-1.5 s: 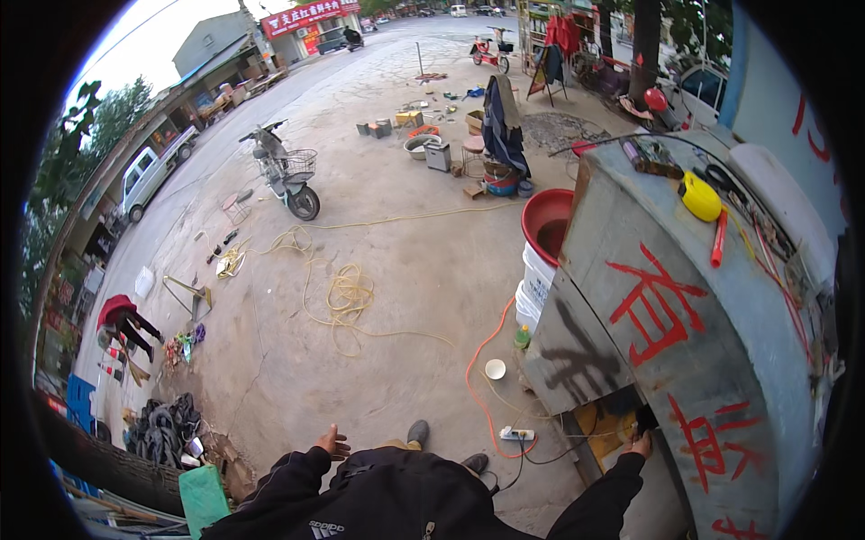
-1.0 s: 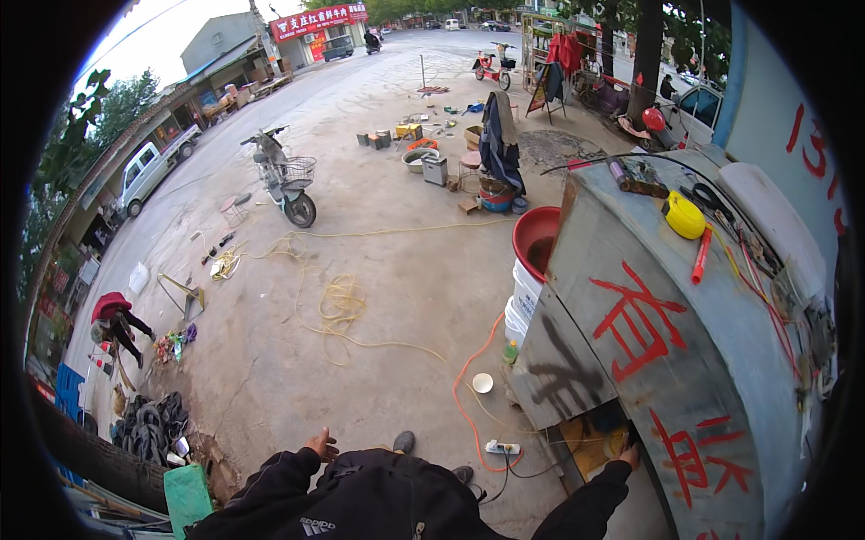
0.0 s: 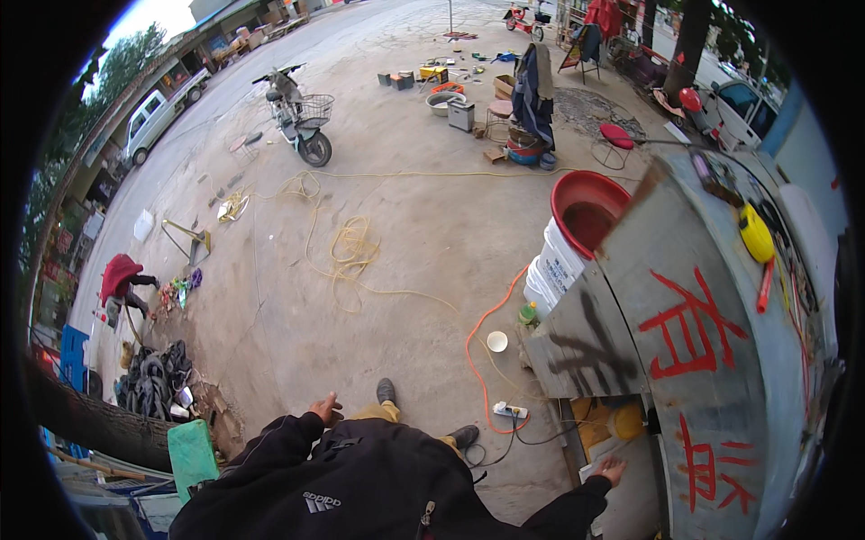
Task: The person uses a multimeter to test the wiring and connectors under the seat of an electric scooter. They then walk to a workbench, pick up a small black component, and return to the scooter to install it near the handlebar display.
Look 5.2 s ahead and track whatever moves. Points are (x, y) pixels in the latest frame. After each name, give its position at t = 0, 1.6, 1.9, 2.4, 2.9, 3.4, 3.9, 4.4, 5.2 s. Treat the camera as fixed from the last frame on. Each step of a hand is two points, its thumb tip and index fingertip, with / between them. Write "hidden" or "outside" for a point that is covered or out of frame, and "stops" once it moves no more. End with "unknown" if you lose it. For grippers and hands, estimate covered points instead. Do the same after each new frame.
left hand: (332, 389)/(341, 406) (296, 365)/(301, 375) (295, 376)/(299, 383) (213, 296)/(214, 299) (206, 302)/(208, 303) (207, 254)/(208, 258) (204, 187)/(204, 190) (206, 179)/(206, 184) (235, 127)/(234, 130)
right hand: (628, 461)/(619, 457) (422, 246)/(428, 251) (387, 236)/(393, 240) (298, 227)/(304, 231) (293, 217)/(297, 220) (270, 178)/(275, 180) (257, 161)/(262, 164) (268, 136)/(272, 138) (269, 131)/(271, 133)

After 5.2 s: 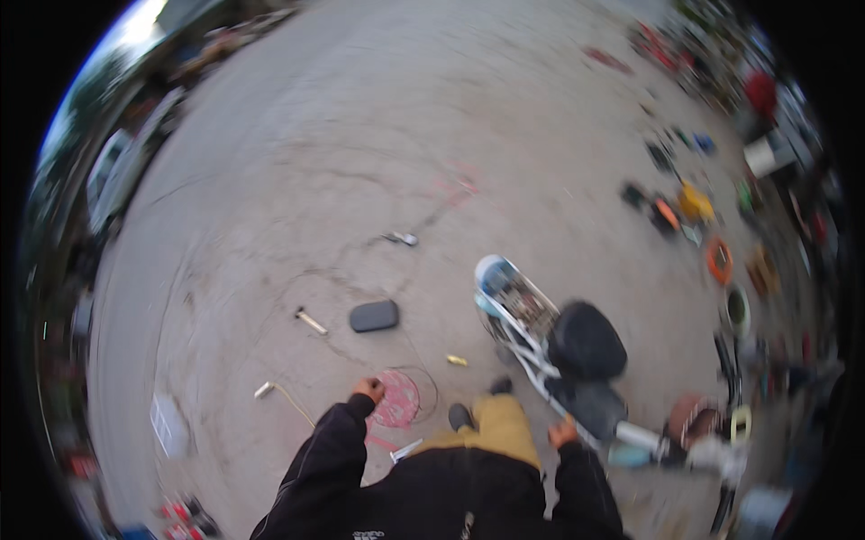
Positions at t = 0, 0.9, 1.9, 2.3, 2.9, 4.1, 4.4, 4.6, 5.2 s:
round red stool with wire legs: (397, 398) (403, 393) (430, 368) (430, 368) (430, 368) hidden hidden hidden hidden
left hand: (384, 386)/(381, 390) (402, 388)/(404, 382) (454, 367)/(452, 361) (527, 300)/(523, 299) (517, 316)/(526, 293) (510, 336)/(521, 329) stops
right hand: (547, 429)/(553, 435) (472, 410)/(485, 409) (512, 386)/(519, 388) (526, 331)/(531, 328) (538, 320)/(545, 310) (542, 325)/(551, 319) (540, 330)/(553, 324) (541, 330)/(555, 322) (537, 323)/(549, 319)

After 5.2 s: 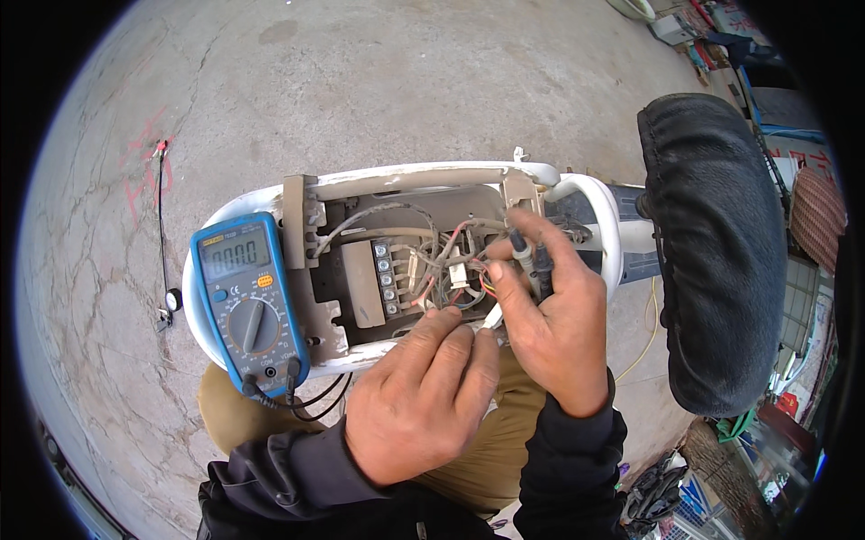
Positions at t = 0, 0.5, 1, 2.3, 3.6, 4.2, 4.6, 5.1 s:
pair of multimeter test probes: (531, 259) (486, 232) (511, 235) (483, 194) (501, 217) (571, 229) (546, 266) (485, 247)
wire bundle with white connectors: (459, 273) (451, 276) (469, 265) (469, 265) (463, 270) (488, 275) (459, 253) (420, 231)
left hand: (466, 374)/(478, 334) (475, 386)/(478, 347) (473, 365)/(459, 293) (492, 394)/(484, 326) (488, 371)/(462, 303) (463, 346)/(451, 289) (447, 272)/(410, 253) (390, 189)/(364, 170)
right hand: (502, 264)/(514, 216) (483, 238)/(471, 195) (501, 251)/(483, 227) (472, 224)/(469, 201) (478, 248)/(473, 218) (526, 233)/(517, 204) (532, 274)/(530, 249) (465, 279)/(480, 246)

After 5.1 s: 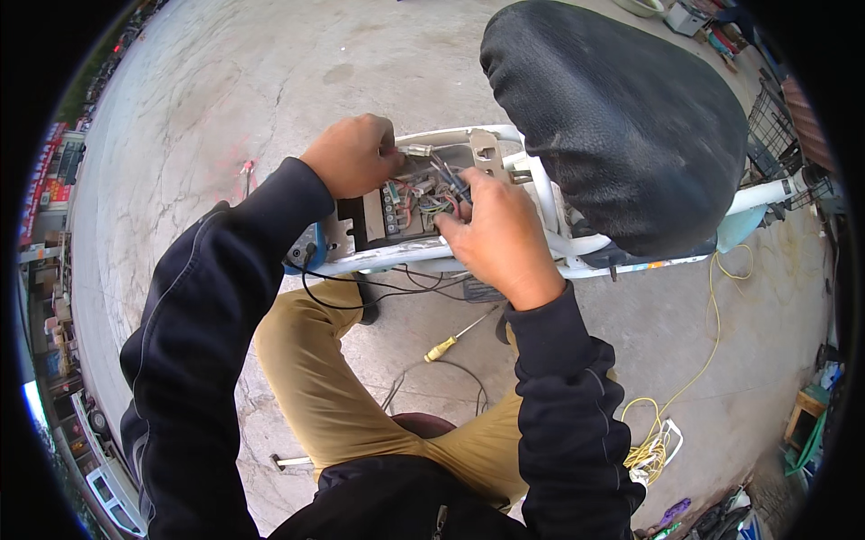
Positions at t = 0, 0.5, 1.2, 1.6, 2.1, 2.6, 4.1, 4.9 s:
pair of multimeter test probes: (456, 182) (483, 170) (474, 200) (459, 199) (451, 172) (453, 155) (489, 137) (496, 128)
left hand: (398, 160)/(381, 150) (423, 210)/(439, 183) (414, 183)/(416, 164) (401, 184)/(403, 166) (405, 256)/(408, 224) (460, 263)/(437, 231) (424, 267)/(430, 237) (424, 271)/(430, 245)
right hand: (446, 211)/(462, 191) (468, 185)/(472, 166) (462, 217)/(465, 188) (454, 207)/(460, 194) (441, 185)/(455, 179) (438, 174)/(453, 174) (453, 151)/(450, 148) (467, 148)/(456, 144)

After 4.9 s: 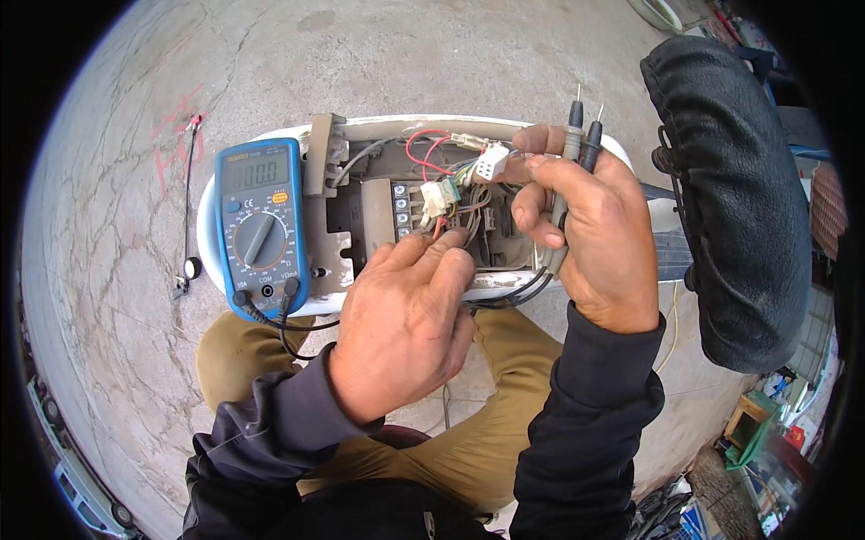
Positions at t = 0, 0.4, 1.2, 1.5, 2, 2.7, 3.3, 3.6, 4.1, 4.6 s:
pair of multimeter test probes: (581, 146) (582, 151) (586, 156) (583, 155) (577, 146) (555, 160) (568, 173) (558, 170) (540, 190) (567, 181)
wire bundle with white connectors: (459, 182) (462, 183) (464, 185) (461, 183) (459, 184) (466, 190) (463, 181) (464, 184) (484, 211) (486, 214)
left hand: (440, 305)/(459, 279) (466, 299)/(472, 262) (476, 302)/(466, 271) (479, 307)/(473, 270) (458, 286)/(461, 261) (433, 180)/(438, 152) (437, 175)/(432, 159) (428, 167)/(437, 137) (417, 231)/(449, 220) (461, 328)/(465, 303)
right hand: (538, 160)/(515, 147) (544, 161)/(517, 157) (543, 172)/(519, 157) (542, 163)/(516, 154) (543, 159)/(509, 146) (527, 189)/(501, 175) (542, 183)/(516, 162) (543, 178)/(521, 165) (525, 201)/(520, 164) (529, 185)/(531, 152)

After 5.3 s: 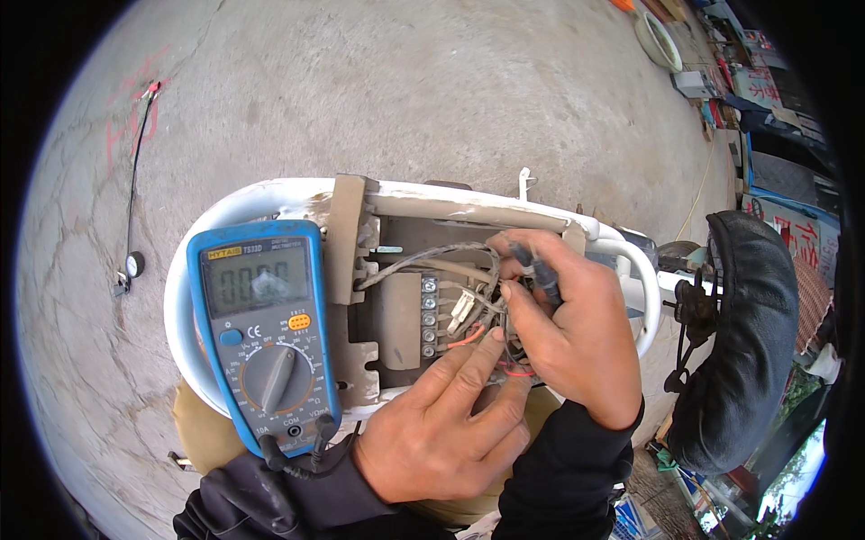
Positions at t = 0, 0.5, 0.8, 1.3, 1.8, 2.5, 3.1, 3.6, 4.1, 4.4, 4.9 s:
pair of multimeter test probes: (538, 271) (577, 274) (582, 276) (575, 271) (568, 269) (558, 273) (536, 266) (528, 306) (468, 246) (425, 180) (436, 179)
wire bundle with white connectors: (489, 308) (493, 310) (495, 311) (494, 309) (490, 318) (488, 314) (477, 331) (473, 334) (448, 324) (438, 315) (422, 303)
left hand: (498, 429)/(493, 413) (501, 438)/(494, 425) (499, 426)/(494, 409) (494, 437)/(486, 422) (497, 434)/(495, 413) (479, 417)/(479, 384) (468, 405)/(480, 378) (460, 411)/(466, 379) (359, 305)/(351, 275) (344, 202)/(352, 135) (314, 183)/(308, 114)
right hand: (519, 288)/(505, 246) (531, 281)/(528, 257) (535, 288)/(534, 263) (530, 283)/(528, 259) (526, 282)/(522, 264) (513, 282)/(517, 263) (485, 276)/(499, 266) (482, 320)/(486, 294) (456, 273)/(477, 259) (448, 227)/(452, 203) (454, 226)/(451, 205)

